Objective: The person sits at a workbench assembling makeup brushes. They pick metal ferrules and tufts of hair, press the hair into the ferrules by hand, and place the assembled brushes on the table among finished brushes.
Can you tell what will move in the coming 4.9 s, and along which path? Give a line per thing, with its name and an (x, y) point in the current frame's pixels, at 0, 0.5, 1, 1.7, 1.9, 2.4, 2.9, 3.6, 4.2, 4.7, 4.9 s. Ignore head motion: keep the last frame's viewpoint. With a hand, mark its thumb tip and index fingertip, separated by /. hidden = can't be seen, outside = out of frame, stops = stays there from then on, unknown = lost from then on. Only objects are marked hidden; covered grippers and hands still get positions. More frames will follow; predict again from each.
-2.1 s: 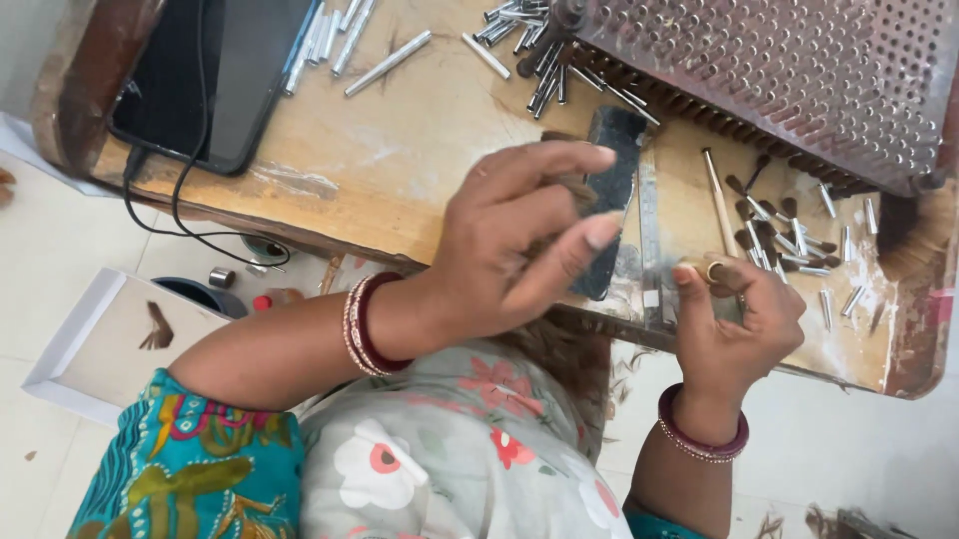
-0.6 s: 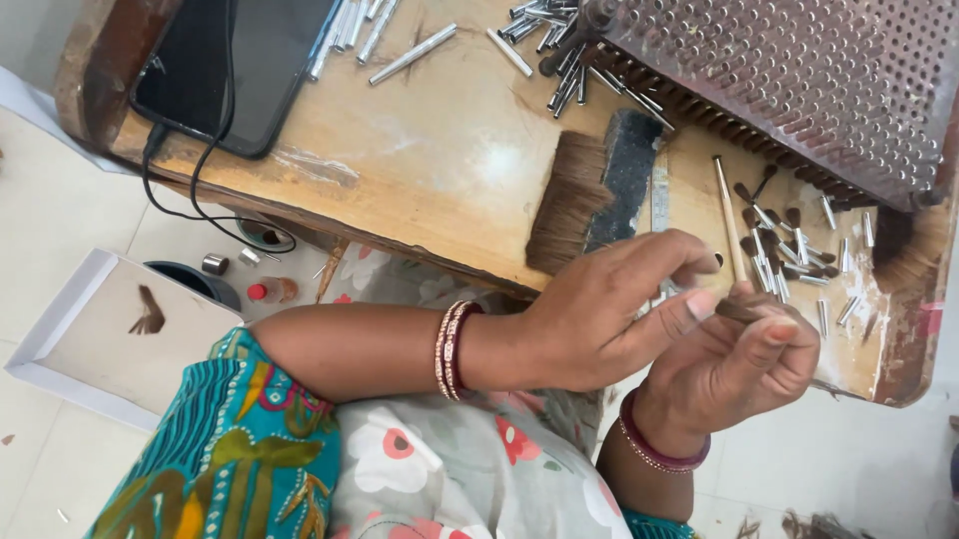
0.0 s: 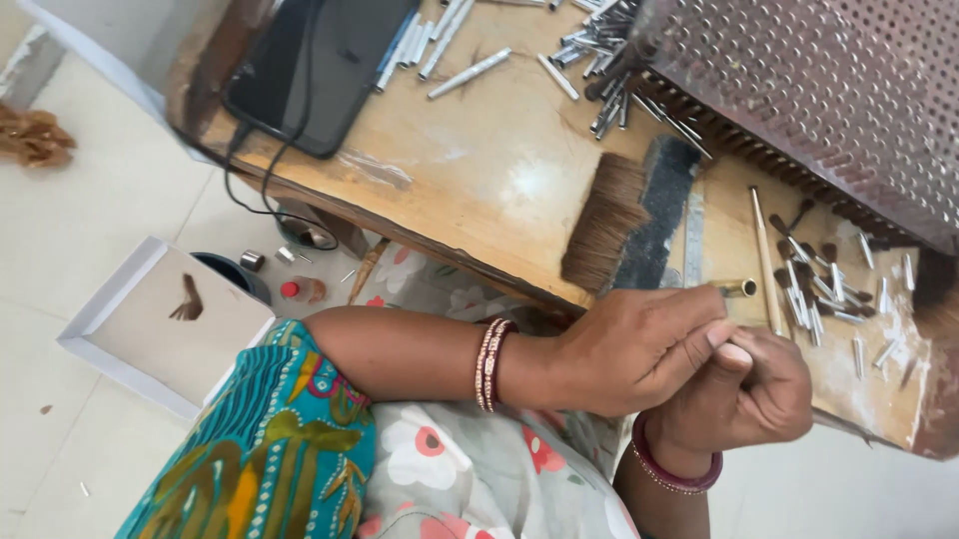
thin wooden-handled brush: (767, 266) (767, 266) (767, 266) (767, 266) (767, 266) (767, 266) (767, 266) (767, 266) (696, 350) (685, 335) (762, 286)
silver metal ferrule: hidden hidden (689, 328) (687, 341) (681, 340) (676, 336) (688, 350) (673, 290) (646, 238) (653, 260) (662, 284)
tuft of brown hair: (769, 340) (778, 344) (713, 338) (709, 351) (702, 350) hidden hidden hidden hidden hidden (654, 252)
left hand: (724, 336)/(707, 333) (572, 80)/(575, 72) (659, 328)/(692, 308) (661, 342)/(683, 322) (655, 339)/(683, 322) (663, 346)/(679, 322) (671, 360)/(690, 337) (665, 300)/(666, 291) (639, 245)/(642, 245) (651, 273)/(637, 277) (659, 290)/(652, 294)
right hand: (727, 344)/(721, 338) (798, 360)/(791, 350) (745, 353)/(721, 344) (717, 352)/(726, 340) (692, 344)/(715, 335) (689, 373)/(738, 320) (684, 427)/(741, 324) (719, 313)/(733, 301) (698, 362)/(713, 369) (695, 346)/(710, 355) (749, 337)/(766, 335)

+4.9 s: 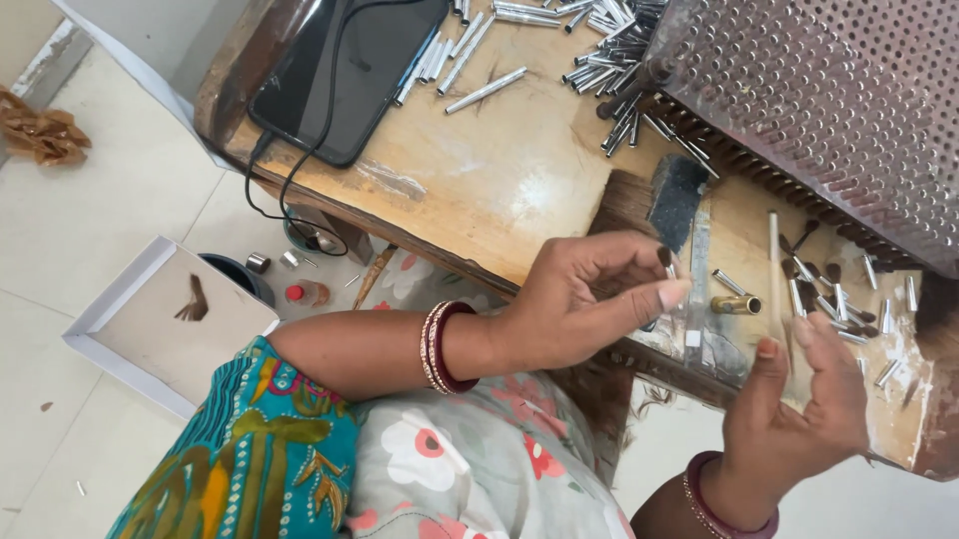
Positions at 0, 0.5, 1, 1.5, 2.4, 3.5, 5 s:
thin wooden-handled brush: (776, 292) (780, 256) stops
silver metal ferrule: (673, 287) (697, 363) (680, 370) (678, 364) (702, 376) hidden hidden
tuft of brown hair: (665, 256) (677, 286) (689, 314) (699, 340) (700, 353) hidden hidden
left hand: (669, 294)/(663, 298) (690, 339)/(691, 334) (684, 336)/(674, 336) (693, 378)/(672, 366) (622, 403)/(607, 395) (586, 275)/(593, 240) (752, 308)/(814, 241)
right hand: (763, 344)/(781, 342) (691, 388)/(701, 364) (672, 391)/(683, 368) (618, 401)/(642, 390) (708, 385)/(710, 380) (609, 266)/(625, 279) (800, 311)/(791, 317)

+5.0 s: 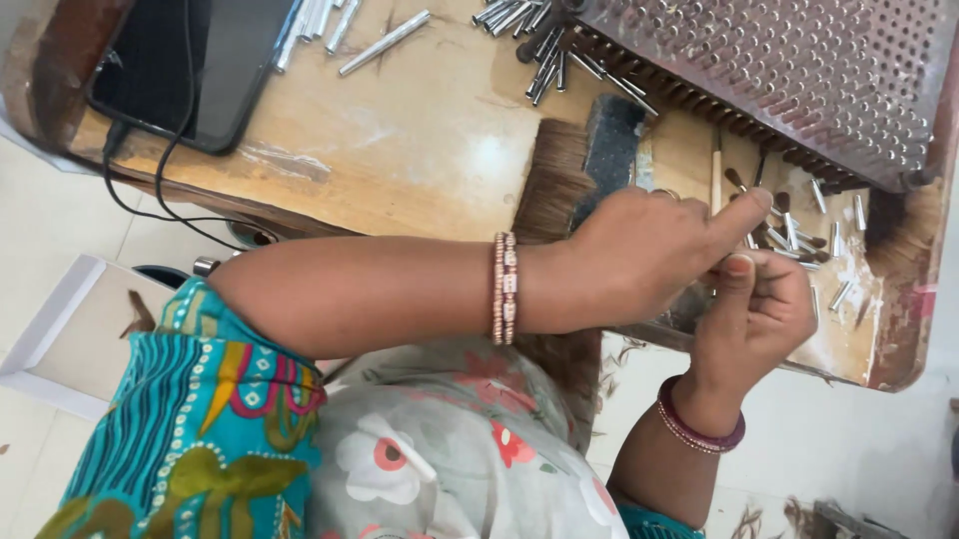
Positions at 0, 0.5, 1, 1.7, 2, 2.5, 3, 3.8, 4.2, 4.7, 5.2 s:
tuft of brown hair: hidden hidden (717, 259) (720, 264) (714, 255) (715, 251) (721, 277) (734, 323) (750, 314) (708, 317) (684, 320)
left hand: (698, 264)/(752, 190) (708, 268)/(771, 205) (676, 253)/(723, 159) (547, 170)/(528, 164) (544, 177)/(530, 171) (559, 193)/(546, 182) (690, 312)/(669, 304) (596, 172)/(606, 144) outside (671, 305)/(670, 290) (622, 310)/(639, 284)
right hand: (745, 261)/(738, 268) (717, 265)/(721, 264) (682, 272)/(742, 247) (672, 256)/(698, 265) (672, 251)/(698, 265) (729, 247)/(731, 255) (751, 326)/(720, 320) (745, 335)/(750, 321) (764, 326)/(765, 319) (729, 335)/(719, 320) (717, 336)/(699, 316)

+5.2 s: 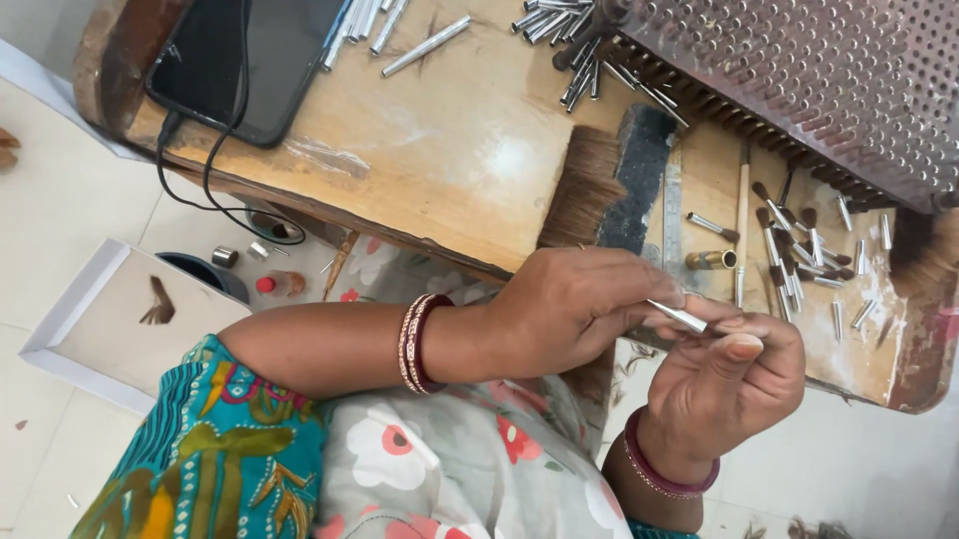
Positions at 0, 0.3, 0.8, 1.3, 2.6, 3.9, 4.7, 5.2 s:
thin wooden-handled brush: (742, 225) (742, 225) (742, 225) (742, 225) (742, 225) (742, 225) (753, 210) (694, 342)
silver metal ferrule: (677, 316) (677, 318) (665, 320) (661, 314) (751, 288) (812, 286) (652, 252) (645, 225)
left hand: (649, 317)/(668, 292) (649, 318)/(668, 293) (640, 321)/(667, 299) (643, 320)/(658, 300) (661, 291)/(670, 267) (593, 342)/(607, 299) (645, 269)/(644, 256) (636, 240)/(632, 247)
right hand: (747, 349)/(729, 328) (733, 346)/(719, 329) (688, 339)/(710, 325) (706, 355)/(732, 317) (755, 315)/(764, 307) (807, 319)/(827, 316) (745, 240)/(764, 235) (697, 369)/(719, 376)

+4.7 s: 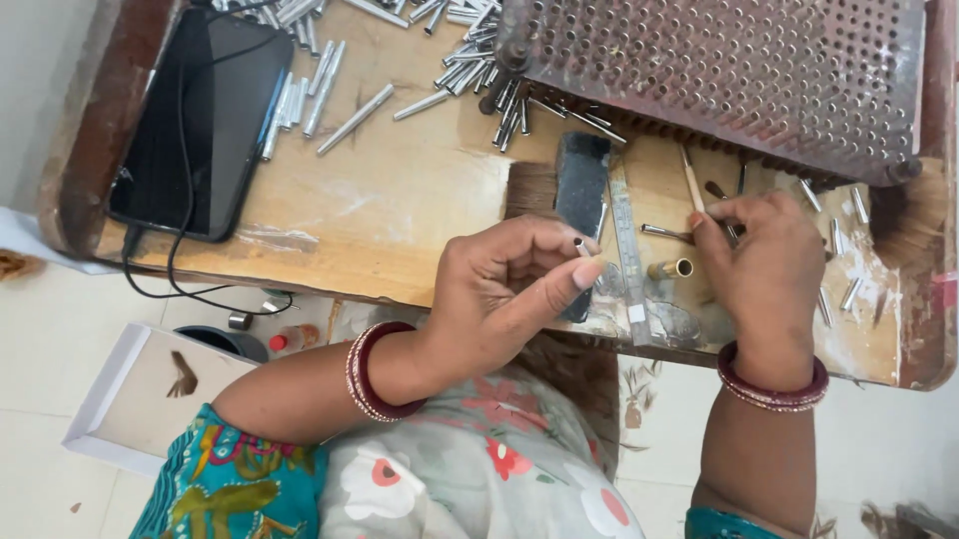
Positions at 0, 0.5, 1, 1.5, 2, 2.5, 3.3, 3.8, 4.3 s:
thin wooden-handled brush: (695, 195) (650, 330) (634, 324) (666, 240) stops
silver metal ferrule: (586, 255) (577, 230) (581, 249) (612, 311) (616, 336) (619, 340) (688, 341) (658, 349) hidden
tuft of brown hair: hidden hidden hidden (609, 293) hidden hidden (691, 315) (651, 326) hidden
left hand: (581, 271)/(582, 259) (569, 246)/(573, 252) (576, 259)/(575, 260) (602, 320)/(608, 310) (598, 303)/(596, 306) (600, 296)/(597, 305) (614, 401)/(608, 370) (581, 384)/(572, 379) (541, 270)/(569, 136)
right hand: (698, 224)/(715, 215) (669, 356)/(691, 359) (652, 337)/(670, 343) (618, 350)/(638, 314) (611, 355)/(633, 330) (606, 355)/(628, 330) (681, 356)/(698, 350) (661, 354)/(666, 354) (686, 301)/(707, 284)

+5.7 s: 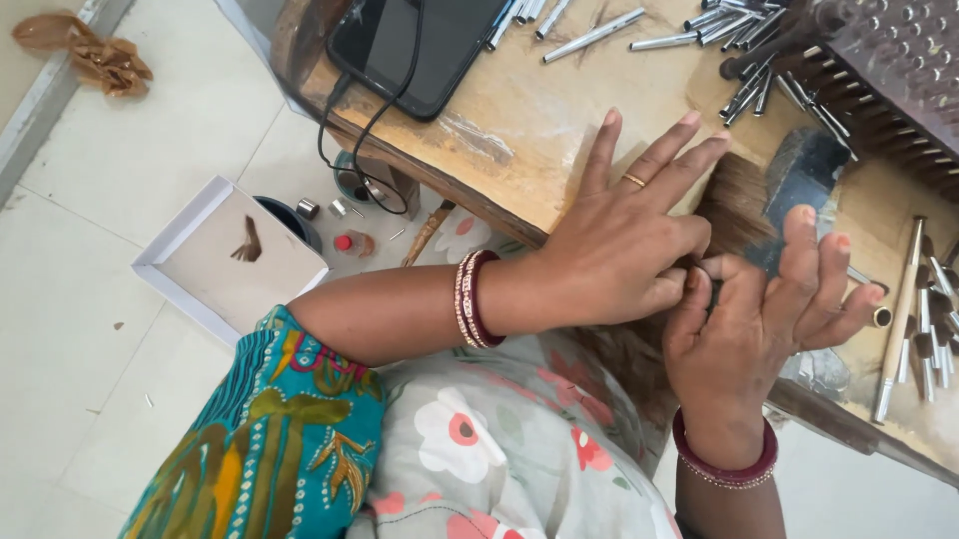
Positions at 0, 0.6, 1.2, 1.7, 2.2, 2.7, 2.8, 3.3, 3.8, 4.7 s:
small brass shaping cup: (880, 316) (880, 316) (880, 316) (880, 316) hidden hidden hidden (849, 336) (853, 328) (830, 327)
tuft of brown hair: (694, 264) (723, 281) (767, 307) (837, 381) hidden hidden hidden (856, 343) (858, 330) (859, 332)
left hand: (678, 272)/(676, 255) (745, 327)/(716, 300) (752, 314)/(738, 312) (785, 379)/(761, 366) (855, 324)/outside (843, 350)/outside (844, 323)/outside (733, 213)/(699, 211) (715, 201)/(698, 183) (707, 213)/(691, 193)
right hand: (701, 276)/(713, 283) (753, 335)/(782, 347) (796, 380)/(819, 375) (854, 393)/(849, 377) (889, 324)/(879, 334) (817, 340)/(910, 313) (806, 346)/(932, 313) (798, 314)/(832, 334) (797, 317)/(832, 337) (866, 318)/(871, 331)

